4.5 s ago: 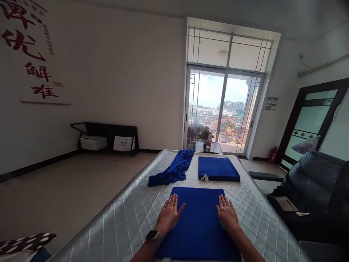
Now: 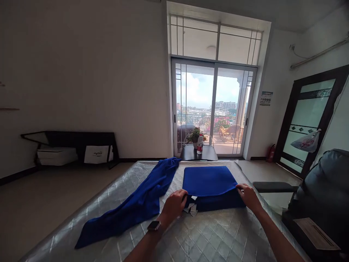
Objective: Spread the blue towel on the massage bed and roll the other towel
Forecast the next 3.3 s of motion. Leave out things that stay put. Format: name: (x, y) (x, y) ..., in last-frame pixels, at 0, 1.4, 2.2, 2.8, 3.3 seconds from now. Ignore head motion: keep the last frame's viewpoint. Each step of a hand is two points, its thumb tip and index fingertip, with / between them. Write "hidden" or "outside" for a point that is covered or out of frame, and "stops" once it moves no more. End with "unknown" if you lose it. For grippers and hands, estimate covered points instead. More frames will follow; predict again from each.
left hand: (185, 193)/(189, 193) (201, 214)/(200, 196) (143, 203)/(137, 204) (140, 185)/(136, 189) (142, 176)/(139, 182)
right hand: (239, 186)/(235, 185) (227, 200)/(228, 188) (230, 198)/(231, 185) (233, 196)/(236, 185) (234, 196)/(236, 186)

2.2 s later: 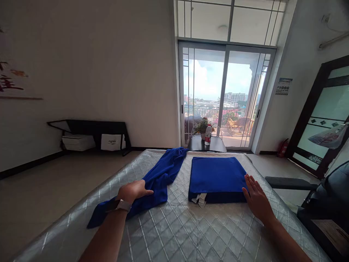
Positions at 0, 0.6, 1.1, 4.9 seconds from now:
blue towel: (148, 188) (147, 188) (152, 186) outside
left hand: (151, 190)/(144, 191) (147, 173)/(143, 177) (149, 164)/(146, 170) (73, 257)/(95, 248)
right hand: (241, 192)/(242, 179) (245, 190)/(248, 179) (246, 191)/(248, 180) (271, 247)/(268, 245)

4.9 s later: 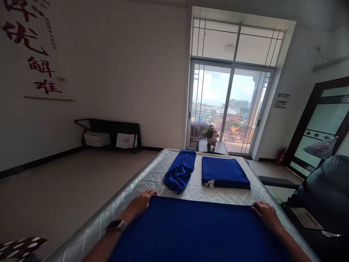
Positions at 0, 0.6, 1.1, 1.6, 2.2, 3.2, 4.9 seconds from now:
left hand: (150, 198)/(157, 198) (144, 193)/(149, 192) (158, 201)/(162, 198) (165, 211)/(169, 199) (160, 207)/(162, 195) (203, 211)/(205, 201) (155, 199)/(153, 191)
right hand: (253, 208)/(252, 209) (260, 204)/(259, 205) (194, 213)/(192, 206) (196, 213)/(199, 201) (257, 217)/(258, 206) (205, 213)/(204, 202) (252, 216)/(252, 205)

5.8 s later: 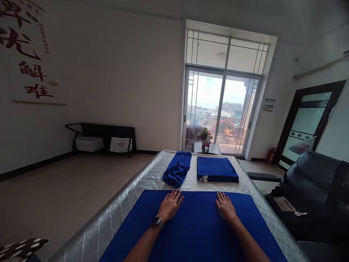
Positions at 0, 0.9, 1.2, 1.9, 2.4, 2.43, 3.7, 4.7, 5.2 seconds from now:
left hand: (182, 200)/(181, 192) (151, 200)/(151, 191) (152, 198)/(152, 191) (200, 202)/(202, 194) (172, 199)/(173, 192) (168, 200)/(170, 192) (171, 197)/(170, 190) (200, 213)/(197, 202) (132, 230)/(142, 218)
right hand: (217, 201)/(218, 193) (244, 204)/(246, 196) (244, 202)/(246, 195) (199, 205)/(198, 194) (233, 202)/(233, 195) (236, 202)/(236, 195) (222, 203)/(224, 196) (201, 213)/(202, 202) (253, 223)/(252, 212)

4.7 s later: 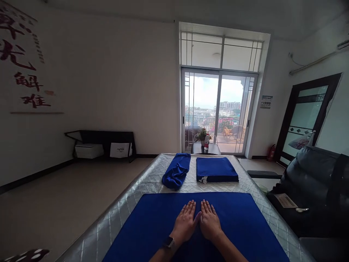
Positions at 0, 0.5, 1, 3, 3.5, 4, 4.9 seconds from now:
left hand: (199, 214)/(197, 203) (131, 236)/(141, 222) (131, 234)/(141, 225) unknown
right hand: (200, 214)/(201, 203) (253, 222)/(253, 211) (254, 221)/(253, 211) unknown

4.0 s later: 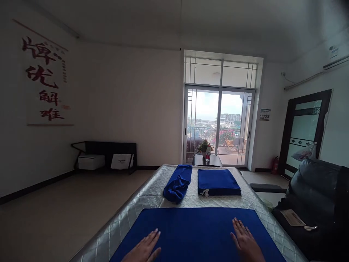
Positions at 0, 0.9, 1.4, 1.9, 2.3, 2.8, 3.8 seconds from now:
right hand: (232, 235)/(232, 223) (201, 219)/(200, 208) (222, 218)/(223, 209) (250, 219)/(250, 210) (250, 220)/(250, 211) (246, 216)/(245, 209) (200, 218)/(200, 206)

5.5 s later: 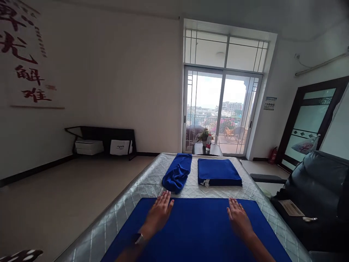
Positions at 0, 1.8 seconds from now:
right hand: (229, 210)/(229, 199) (253, 233)/(253, 220)

